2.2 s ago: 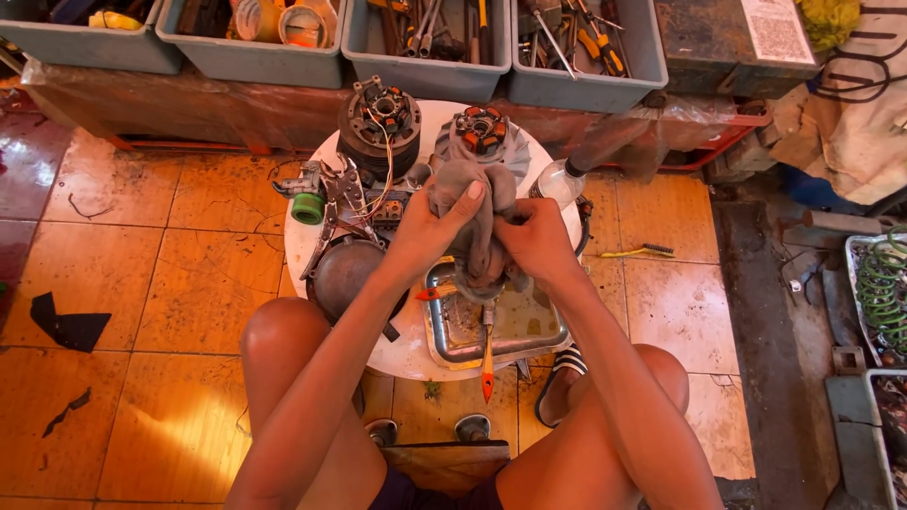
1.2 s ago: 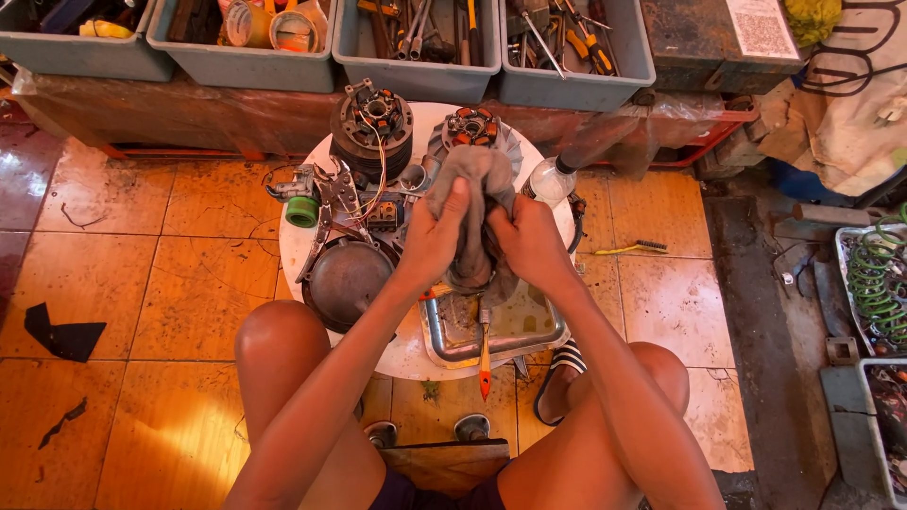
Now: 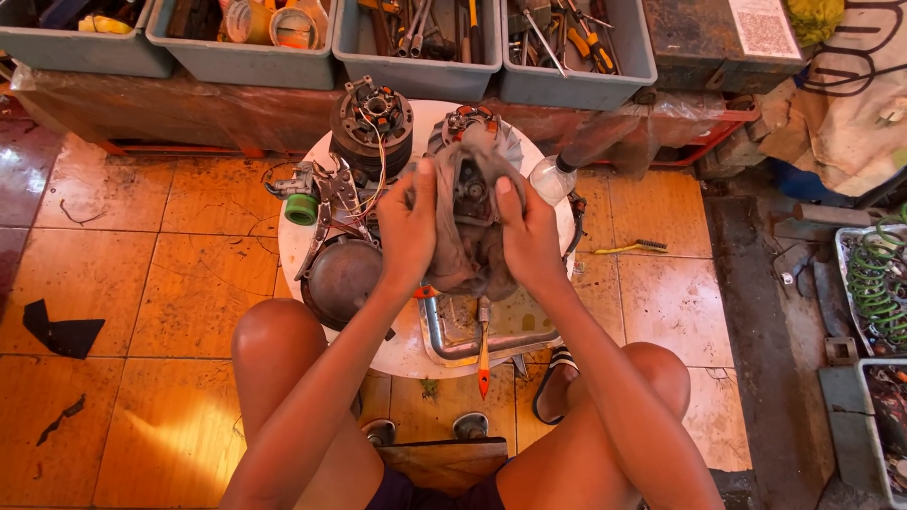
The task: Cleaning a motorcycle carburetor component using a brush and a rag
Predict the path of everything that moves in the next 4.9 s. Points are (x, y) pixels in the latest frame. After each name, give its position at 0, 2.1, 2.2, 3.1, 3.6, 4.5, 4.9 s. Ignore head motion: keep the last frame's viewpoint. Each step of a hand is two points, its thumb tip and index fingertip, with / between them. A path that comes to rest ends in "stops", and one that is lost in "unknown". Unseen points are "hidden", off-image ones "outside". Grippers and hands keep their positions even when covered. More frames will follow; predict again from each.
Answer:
grey-brown rag: (468, 238) (468, 231) (466, 231) (448, 236) (473, 221) (493, 208) (482, 212)
dark metal carburetor bowl with tube: (472, 191) (533, 158) (531, 155) (483, 197) (481, 192) (477, 185) hidden
left hand: (436, 159)/(450, 211) (505, 222)/(518, 237) (507, 223)/(519, 237) (476, 213)/(468, 198) (479, 223)/(476, 187) (462, 198)/(456, 160) (449, 217)/(458, 147)
right hand: (504, 175)/(488, 155) (554, 153)/(554, 132) (551, 153)/(553, 129) (505, 198)/(502, 164) (495, 217)/(492, 175) (543, 171)/(529, 170) (504, 214)/(517, 170)

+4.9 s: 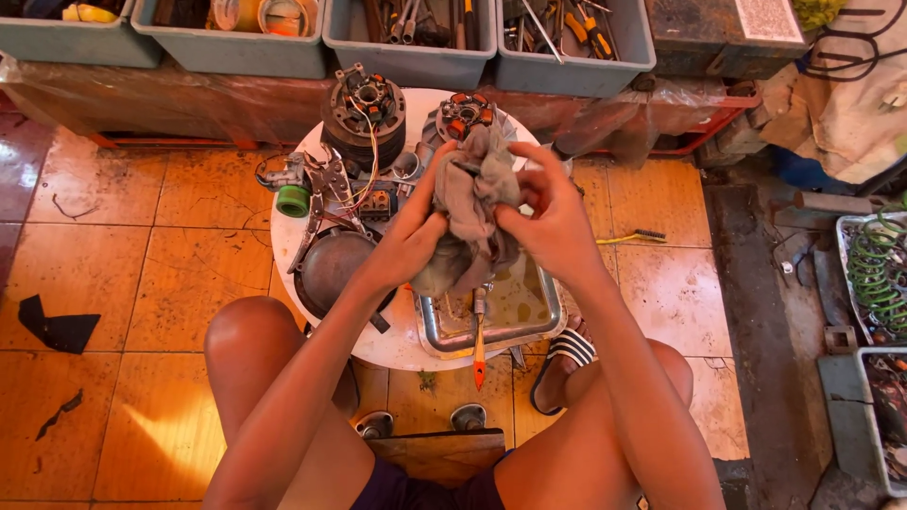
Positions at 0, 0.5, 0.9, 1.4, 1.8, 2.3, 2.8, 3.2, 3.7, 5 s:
grey-brown rag: (473, 205) (479, 220) (474, 230) (462, 264) (488, 258) (454, 270) (483, 293) (481, 292) (499, 283) (488, 306)
dark metal carburetor bowl with tube: hidden hidden hidden hidden hidden (490, 270) (493, 257) (486, 272) (502, 257) (508, 284)
left hand: (440, 211)/(448, 139) (487, 242)/(473, 157) (477, 252)/(463, 172) (460, 276)/(453, 208) (476, 258)/(476, 198) (439, 241)/(452, 242) (470, 290)/(465, 238) (466, 307)/(470, 259) (462, 272)/(464, 233) (504, 286)/(497, 246)
right hand: (496, 208)/(509, 162) (500, 204)/(493, 199) (483, 222)/(488, 219) (455, 249)/(475, 238) (485, 236)/(494, 229) (508, 277)/(502, 270) (500, 261)/(505, 266) (479, 284)/(481, 279) (523, 274)/(511, 277) (504, 312)/(499, 298)

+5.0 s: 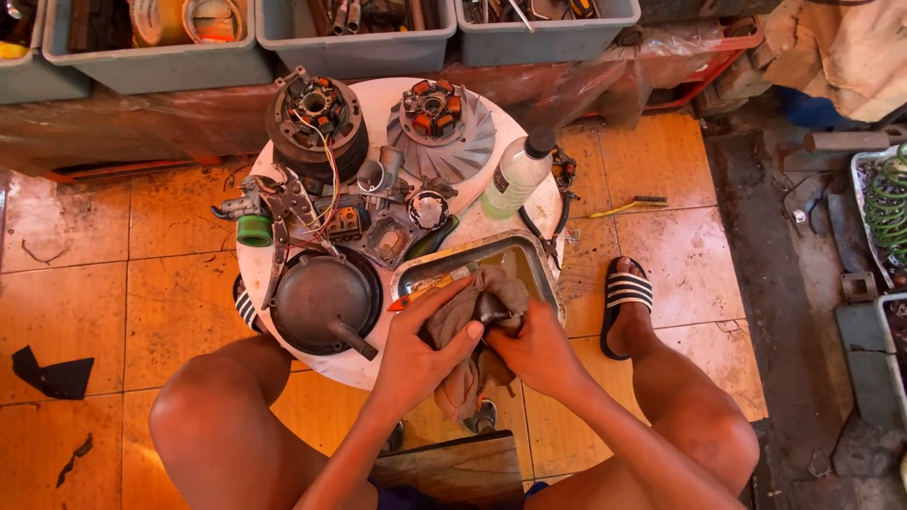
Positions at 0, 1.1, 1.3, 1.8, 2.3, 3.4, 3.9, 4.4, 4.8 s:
grey-brown rag: (471, 337) (444, 330) (444, 328) (455, 332) (456, 319) (464, 319) (434, 355) (438, 326) (462, 302)
dark metal carburetor bowl with tube: (490, 310) (460, 306) (463, 309) (462, 306) (440, 301) (474, 314) (395, 303) (403, 297) (374, 312)
left hand: (482, 325)/(470, 278) (451, 320)/(441, 279) (452, 322)/(440, 279) (450, 315)/(440, 275) (418, 306)/(403, 262) (434, 318)/(435, 255) (378, 305)/(395, 295) (373, 298)/(380, 274) (346, 307)/(358, 260)
right hand: (493, 334)/(485, 318) (457, 315)/(474, 327) (453, 321)/(457, 314) (472, 323)/(467, 324) (492, 282)/(482, 287) (508, 313)/(511, 324) (494, 335)/(445, 280) (435, 315)/(443, 297) (468, 295)/(473, 267)

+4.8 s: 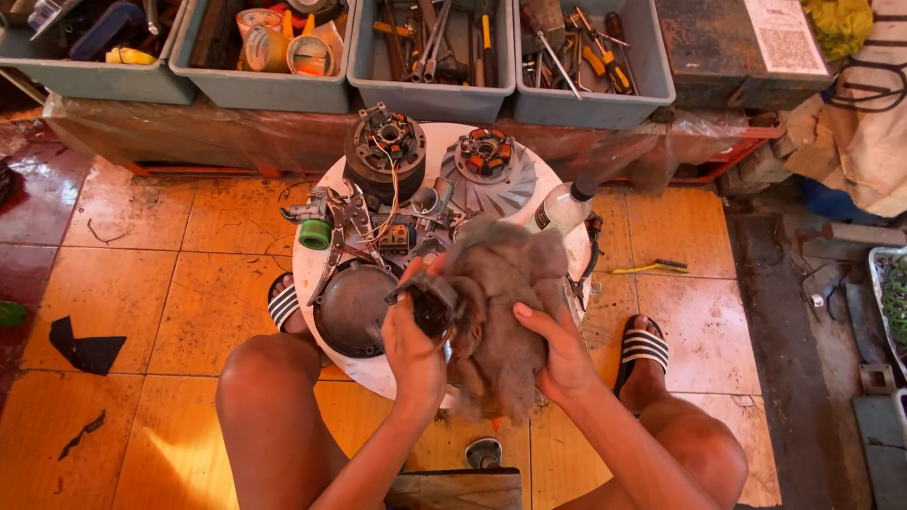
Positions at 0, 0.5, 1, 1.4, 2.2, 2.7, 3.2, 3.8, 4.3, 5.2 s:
grey-brown rag: (503, 312) (572, 262) (519, 292) (509, 312) (527, 322) (518, 341) (516, 344) (512, 345) (508, 335) (508, 348)
dark metal carburetor bowl with tube: (429, 305) (418, 287) (439, 299) (425, 298) (458, 328) (471, 339) (474, 347) (478, 341) stops
left hand: (407, 296)/(422, 258) (368, 292)/(396, 256) (408, 321)/(415, 269) (380, 314)/(400, 266) (439, 375)/(453, 315) (446, 383)/(465, 330) (448, 389)/(468, 339) (453, 378)/(478, 333) (468, 361)/(484, 321) (450, 375)/(472, 315)
right hand: (512, 304)/(516, 283) (589, 279)/(583, 250) (532, 343)/(515, 343) (532, 351)/(510, 362) (542, 348)/(529, 339) (505, 364)/(502, 339) (488, 375)/(501, 339) (518, 324)/(489, 307) (506, 351)/(495, 327) (529, 366)/(519, 342)

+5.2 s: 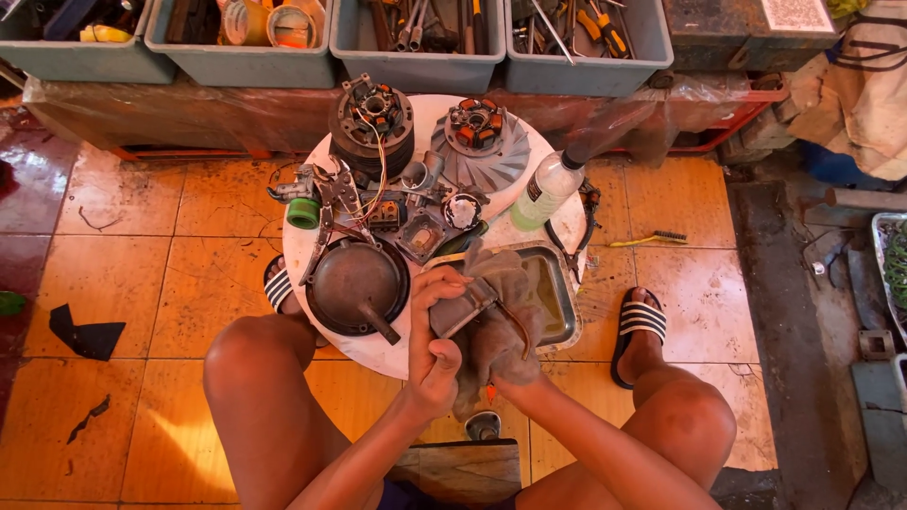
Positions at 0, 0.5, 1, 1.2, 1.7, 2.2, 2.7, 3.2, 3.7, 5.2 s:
grey-brown rag: (503, 323) (501, 333) (497, 344) (494, 332) (500, 327) (507, 326) (569, 303) (544, 322) (512, 308) (523, 295)
dark metal carburetor bowl with tube: (461, 307) (469, 307) (468, 307) (456, 295) (428, 286) (419, 284) (414, 276) (421, 286) (433, 308) (471, 299)
left hand: (435, 348)/(458, 287) (441, 339)/(468, 288) (443, 345)/(467, 285) (430, 326)/(447, 274) (361, 308)/(408, 262) (353, 284)/(395, 242) (357, 278)/(389, 237) (365, 299)/(394, 253) (399, 348)/(421, 295) (488, 375)/(462, 258)
right hand: (525, 340)/(515, 317) (530, 349)/(521, 326) (526, 349)/(518, 325) (524, 347)/(515, 324) (520, 347)/(511, 323) (514, 348)/(505, 324) (507, 343)/(498, 318) (506, 338)/(497, 314) (504, 337)/(495, 312) (521, 354)/(515, 326)

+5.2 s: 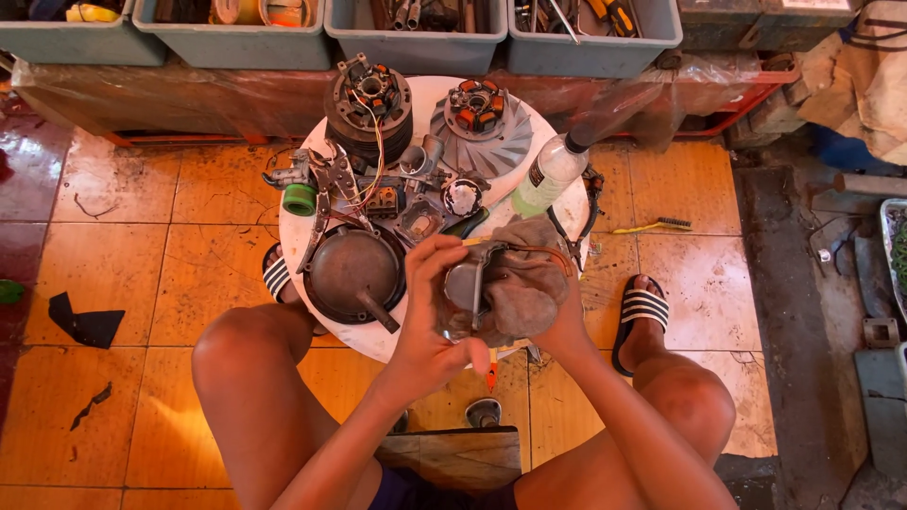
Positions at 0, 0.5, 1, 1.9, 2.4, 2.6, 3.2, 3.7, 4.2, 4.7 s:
grey-brown rag: (524, 283) (517, 315) (509, 327) (497, 333) (500, 336) (505, 337) (510, 322) (524, 332) (527, 344) (533, 319)
dark metal carburetor bowl with tube: (471, 288) (472, 331) (473, 347) (472, 344) (460, 347) (466, 355) (485, 357) (480, 380) (460, 369) (449, 344)
left hand: (488, 366)/(461, 245) (510, 372)/(512, 302) (515, 384)/(512, 325) (504, 380)/(511, 318) (508, 384)/(499, 316) (514, 393)/(504, 329) (513, 359)/(521, 337) (510, 401)/(513, 364) (484, 415)/(496, 343) (488, 397)/(468, 296)
right hand: (522, 342)/(516, 314) (520, 339)/(516, 310) (519, 344)/(515, 316) (522, 354)/(521, 325) (527, 345)/(524, 314) (525, 346)/(523, 314) (526, 348)/(526, 317) (504, 371)/(505, 319) (504, 344)/(497, 302) (503, 323)/(494, 290)

